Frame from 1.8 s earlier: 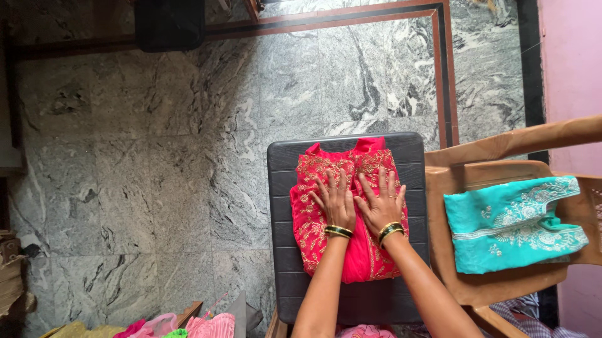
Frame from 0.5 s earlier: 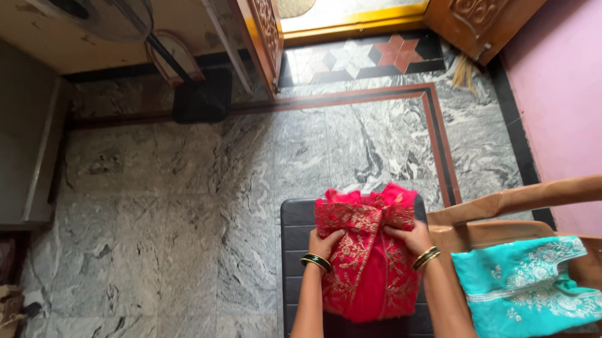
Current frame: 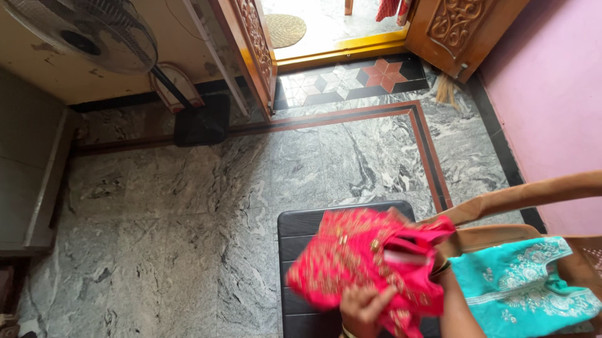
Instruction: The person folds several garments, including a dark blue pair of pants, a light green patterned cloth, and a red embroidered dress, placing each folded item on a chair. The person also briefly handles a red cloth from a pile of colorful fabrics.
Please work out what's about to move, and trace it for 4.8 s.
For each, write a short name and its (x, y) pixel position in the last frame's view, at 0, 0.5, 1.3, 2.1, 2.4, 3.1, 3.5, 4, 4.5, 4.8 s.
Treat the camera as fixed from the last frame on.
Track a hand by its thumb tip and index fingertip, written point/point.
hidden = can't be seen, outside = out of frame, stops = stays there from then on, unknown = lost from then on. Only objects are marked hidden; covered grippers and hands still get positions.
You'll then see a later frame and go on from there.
red embroidered dress: (369, 268) (360, 300) (370, 300) (382, 298) (383, 301) outside outside outside (566, 310) (558, 292)
left hand: (391, 305)/(390, 288) (412, 336)/(411, 317) (381, 302)/(377, 265) (354, 281)/(325, 271) (354, 285)/(352, 283) (405, 318)/(402, 298) outside/(481, 311) (573, 318)/(580, 281) (547, 272)/(558, 252) outside/(550, 298)
right hand: (429, 233)/(404, 218) (405, 255)/(405, 249) (406, 306)/(434, 315) (446, 295)/(422, 297) (427, 284)/(411, 273) (497, 333)/(496, 300) outside outside outside/(578, 336) outside

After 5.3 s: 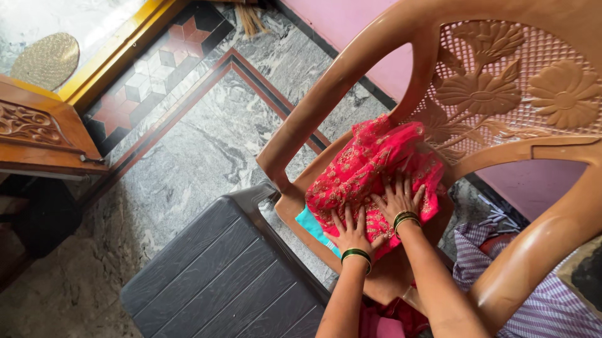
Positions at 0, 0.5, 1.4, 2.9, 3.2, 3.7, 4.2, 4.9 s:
red embroidered dress: (372, 186) (375, 197) (357, 195) (371, 205) (371, 205) (371, 205) (371, 205) hidden
left hand: (388, 238)/(362, 205) (347, 208)/(329, 188) (310, 205)/(301, 199) outside outside outside outside outside
right hand: (373, 194)/(385, 169) (408, 204)/(427, 190) (379, 220)/(398, 200) outside outside outside outside outside

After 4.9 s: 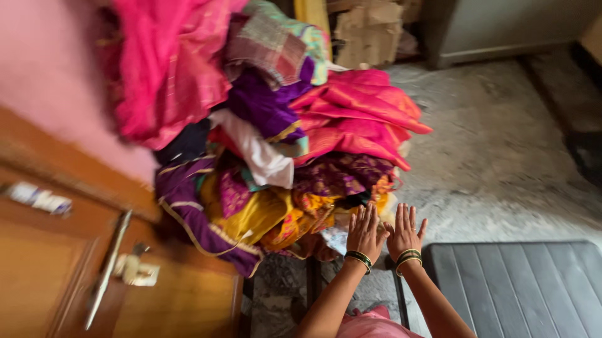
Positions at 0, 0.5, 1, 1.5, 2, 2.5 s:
light green patterned cloth: (249, 179) (249, 179) (249, 179) (225, 166) (246, 167) (232, 162)
white cloth: (258, 152) (258, 152) (259, 126) (258, 125) (256, 125) (254, 107)
left hand: (388, 231)/(373, 205) (305, 195)/(305, 188) (265, 156)/(276, 150) (256, 144)/(269, 139) (256, 144)/(269, 132) (257, 127)/(269, 122)
right hand: (386, 223)/(402, 204) (337, 212)/(334, 200) (276, 201)/(273, 183) (249, 177)/(255, 159) (271, 159)/(276, 150) (260, 184)/(256, 170)

